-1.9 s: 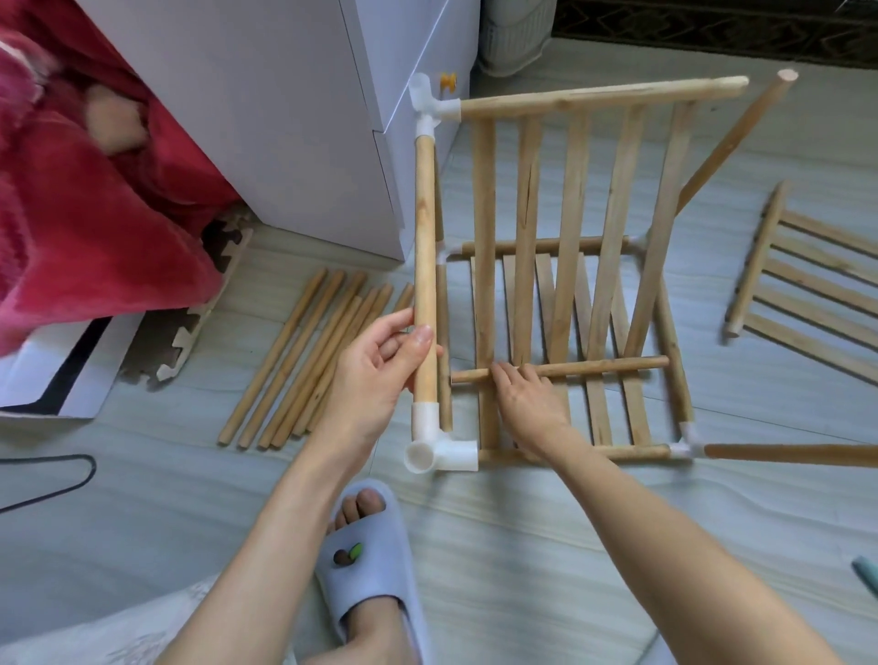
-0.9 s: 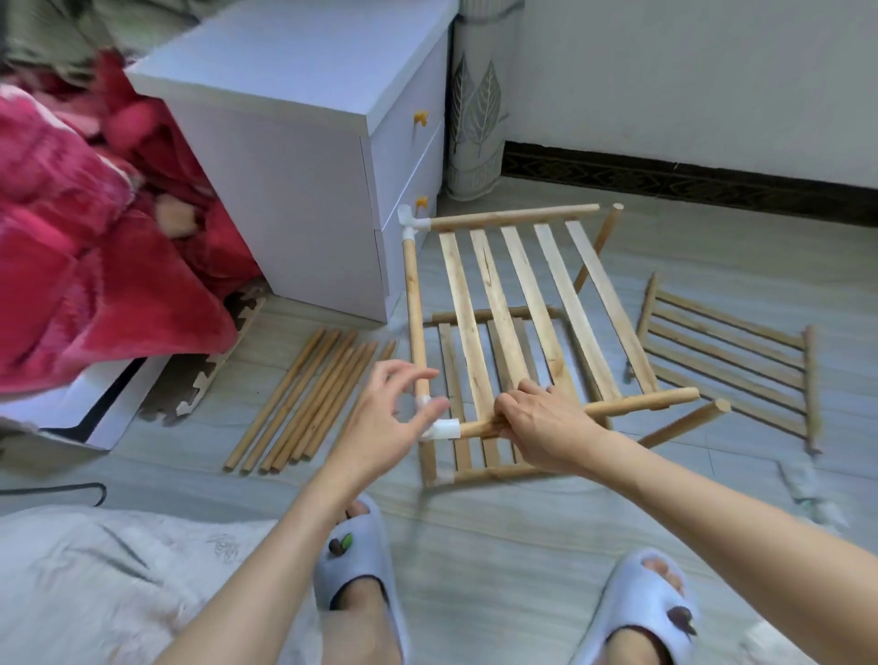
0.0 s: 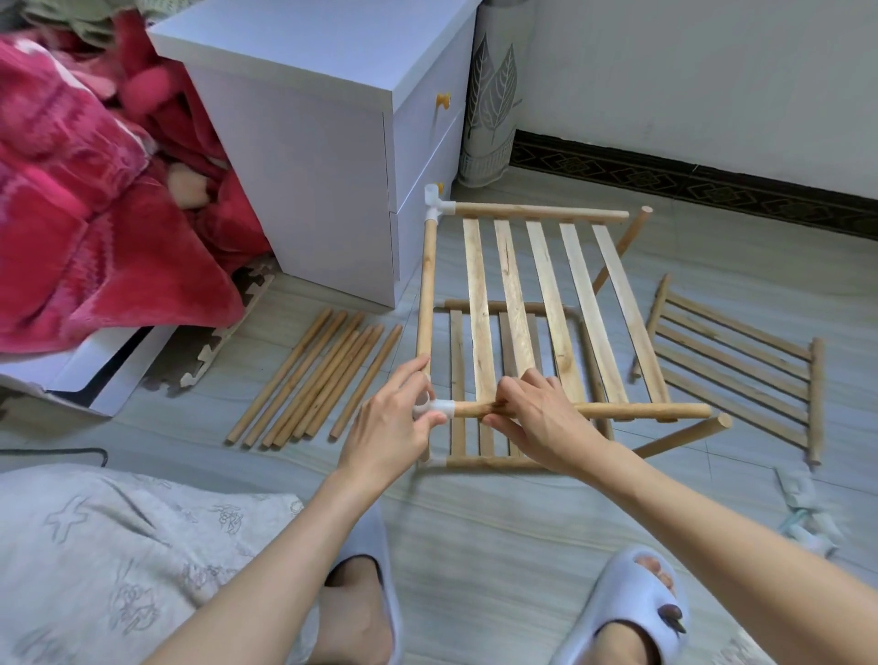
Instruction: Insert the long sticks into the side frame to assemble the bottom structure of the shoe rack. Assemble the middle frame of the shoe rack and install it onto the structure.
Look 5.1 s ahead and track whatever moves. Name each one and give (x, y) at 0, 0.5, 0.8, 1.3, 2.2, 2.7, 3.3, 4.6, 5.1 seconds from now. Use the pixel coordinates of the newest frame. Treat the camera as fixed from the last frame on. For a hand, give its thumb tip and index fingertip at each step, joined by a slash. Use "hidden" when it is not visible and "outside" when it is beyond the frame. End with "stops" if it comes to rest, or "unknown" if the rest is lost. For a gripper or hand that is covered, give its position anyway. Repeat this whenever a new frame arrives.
wooden shoe rack frame: (519, 354) (522, 352) (523, 351) (530, 352) (557, 343) (528, 342) (540, 335) (548, 326) (551, 335)
slatted wooden shelf panel: (549, 304) (557, 307) (557, 307) (571, 304) (597, 297) (548, 290) (558, 281) (578, 274) (579, 277)
left hand: (446, 409)/(434, 401) (443, 399)/(416, 363) (443, 395)/(420, 366) (440, 371)/(426, 351) (450, 314)/(450, 299) (532, 404)/(476, 353) (466, 349)/(447, 299) (450, 325)/(434, 315) (589, 379)/(604, 323)
right hand: (480, 412)/(501, 408) (478, 412)/(499, 409) (469, 412)/(490, 408) (520, 394)/(521, 388) (651, 431)/(651, 423) (613, 425)/(601, 414) (715, 377)/(722, 364) (703, 387)/(705, 403) (795, 408)/(806, 372)

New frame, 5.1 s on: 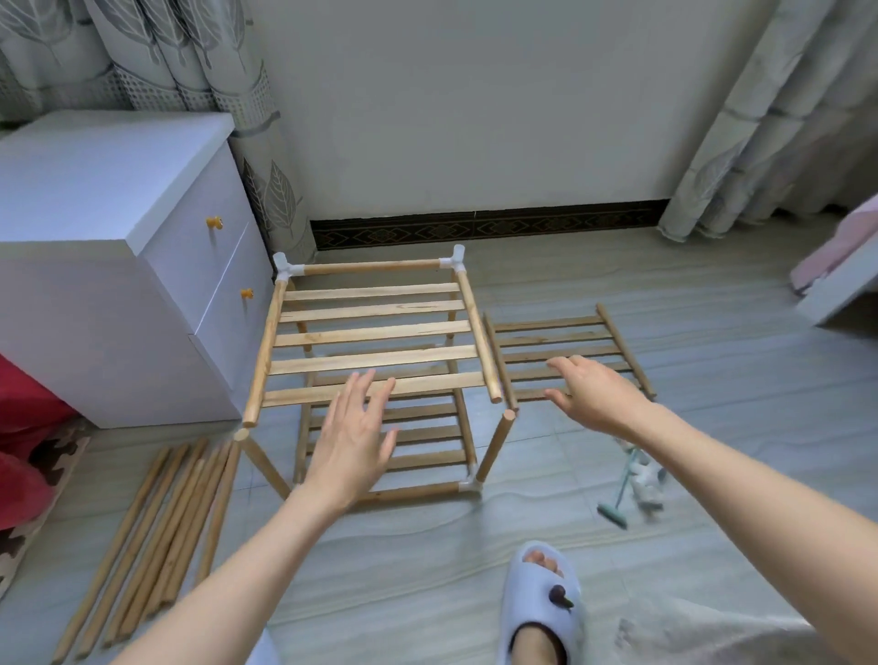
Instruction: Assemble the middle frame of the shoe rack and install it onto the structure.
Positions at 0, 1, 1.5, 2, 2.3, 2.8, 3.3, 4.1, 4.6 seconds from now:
white plastic corner connector: hidden (644, 478) (585, 402) (344, 299) (309, 288) (310, 304) (286, 332) (286, 393) (299, 452)
left hand: (394, 423)/(389, 371) (518, 408)/(513, 412) (486, 395)/(501, 357) (326, 290)/(334, 287) (307, 292)/(300, 264) (304, 289)/(315, 230) (296, 330)/(279, 313) (240, 456)/(245, 432) (268, 443)/(294, 451)
right hand: (545, 383)/(548, 352) (645, 496)/(648, 489) (605, 396)/(598, 387) (357, 280)/(343, 264) (332, 267)/(313, 288) (321, 309)/(312, 286) (293, 350)/(294, 335) (285, 395)/(281, 372) (308, 463)/(288, 444)

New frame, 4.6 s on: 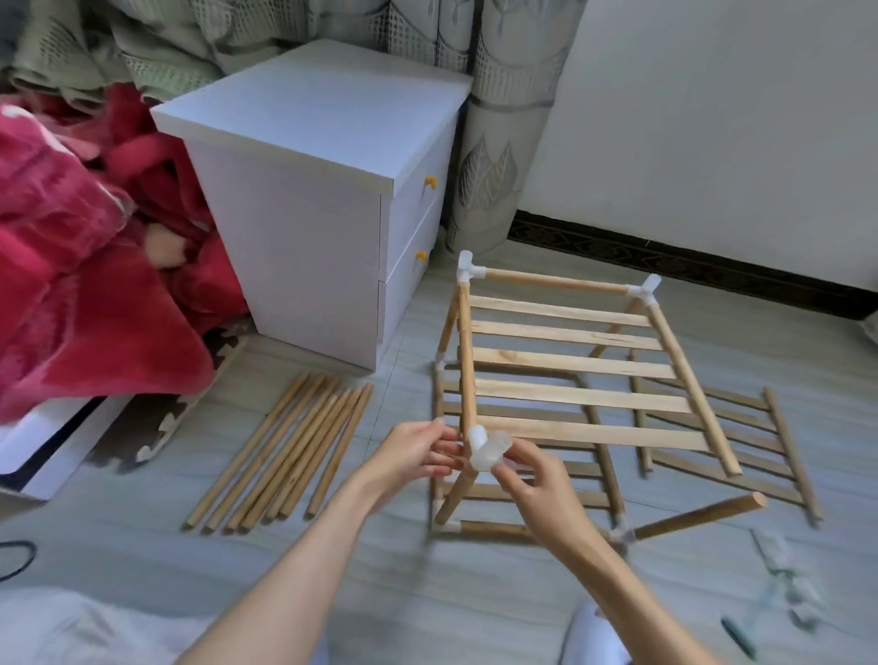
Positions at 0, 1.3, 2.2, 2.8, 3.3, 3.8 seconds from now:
white plastic corner connector: (484, 447) (487, 460) (491, 467) (485, 470) (490, 470) (489, 480)
left hand: (443, 421)/(461, 438) (483, 416)/(478, 404) (470, 406)/(479, 389) (464, 446)/(466, 408) (463, 436)/(484, 444) (487, 420)/(494, 433)
right hand: (488, 462)/(478, 436) (493, 475)/(480, 446) (473, 490)/(487, 455) (472, 494)/(480, 454) (472, 479)/(483, 462) (478, 487)/(482, 469)

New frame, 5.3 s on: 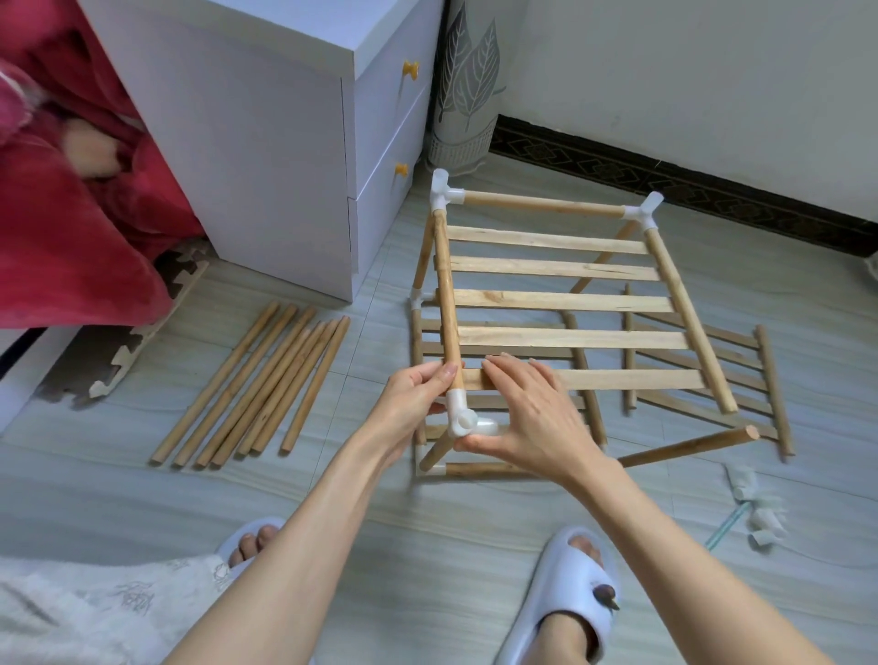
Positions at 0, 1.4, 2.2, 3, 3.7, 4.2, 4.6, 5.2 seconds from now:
white plastic corner connector: (465, 418) (447, 401) (446, 401) (426, 342) stops
long wooden stick: (214, 384) (214, 384) (214, 384) (214, 384) (227, 373) (214, 310) (392, 146) (721, 329)
left hand: (456, 360)/(472, 360) (436, 425)/(445, 403) (438, 426)/(447, 411) (219, 325)/(236, 272) (190, 443)/(190, 420) (167, 376)/(168, 365) (265, 272)/(282, 244) (438, 341)/(452, 320)
right hand: (451, 435)/(479, 357) (449, 419)/(455, 391) (451, 419)/(464, 410) (308, 399)/(312, 347) (350, 479)/(350, 432) (290, 402)/(299, 384) (360, 120)/(340, 165) (688, 308)/(673, 304)

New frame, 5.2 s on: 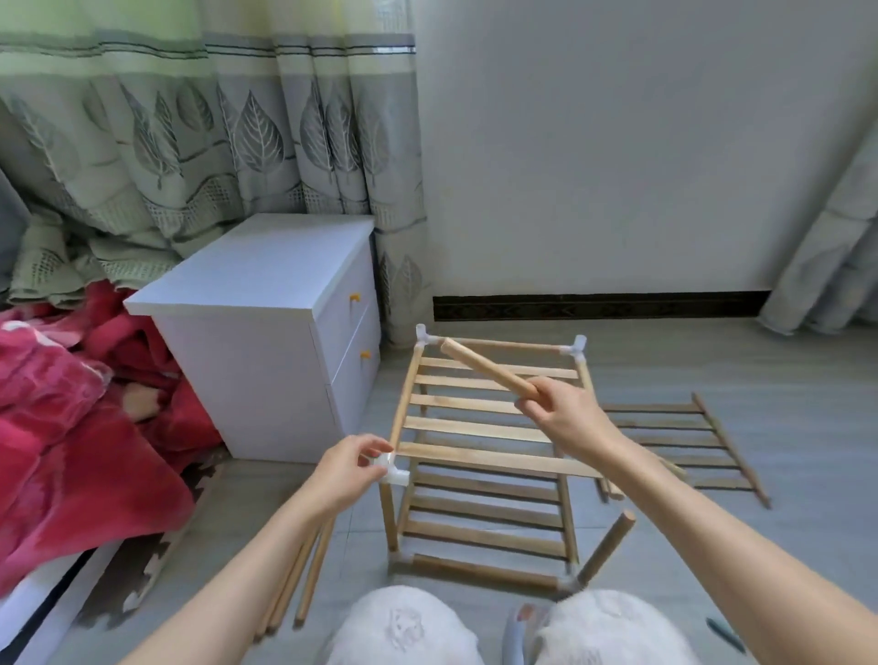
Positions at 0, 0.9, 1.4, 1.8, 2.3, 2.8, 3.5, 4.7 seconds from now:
white plastic corner connector: (390, 469) (391, 476) (387, 475) (390, 452) (384, 442) stops
long wooden stick: (556, 403) (518, 507) (509, 507) (503, 489) (485, 477) stops
white plastic corner connector: hidden hidden hidden hidden hidden outside (681, 590) (616, 469)
left hand: (387, 461)/(395, 445) (386, 463)/(390, 452) (381, 464)/(384, 456) (385, 441)/(390, 436) (526, 478)/(540, 457) (618, 506)/(623, 501) (591, 509)/(616, 472) (630, 475)/(611, 459)
right hand: (516, 396)/(510, 396) (461, 493)/(473, 487) (447, 494)/(464, 490) (444, 470)/(458, 466) (655, 506)/(651, 489) outside (696, 597)/(691, 588) (625, 495)/(628, 481)

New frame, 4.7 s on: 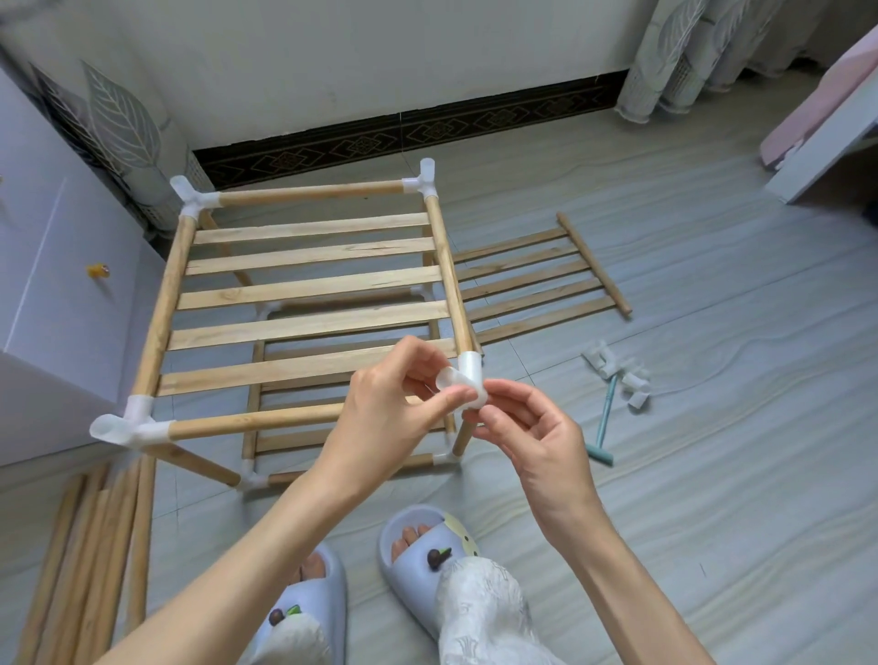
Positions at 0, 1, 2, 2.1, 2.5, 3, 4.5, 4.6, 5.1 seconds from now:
wooden shoe rack frame: (332, 340) (332, 340) (332, 340) (332, 340) (332, 340) (297, 336) (266, 337) (267, 337) (349, 323)
slatted wooden shelf panel: (310, 288) (310, 288) (310, 288) (310, 288) (310, 288) (268, 283) (239, 291) (240, 292) (340, 276)
long wooden stick: (305, 415) (313, 415) (302, 412) (301, 411) (288, 408) (218, 403) (164, 397) (166, 396) (222, 357)
white plastic corner connector: (462, 380) (507, 390) (473, 379) (471, 378) (458, 385) (377, 415) (300, 438) (300, 439) (287, 454)
left hand: (479, 392)/(452, 370) (445, 400)/(448, 359) (439, 401)/(431, 390) (449, 399)/(440, 381) (442, 390)/(433, 387) (356, 413)/(370, 403) (303, 436)/(286, 443) (306, 439)/(285, 430) (310, 473)/(262, 374)
right hand: (479, 410)/(482, 388) (508, 395)/(518, 386) (465, 391)/(476, 375) (463, 391)/(474, 372) (451, 411)/(454, 391) (378, 436)/(369, 428) (317, 361)/(308, 391) (314, 362)/(306, 389) (347, 397)/(340, 425)

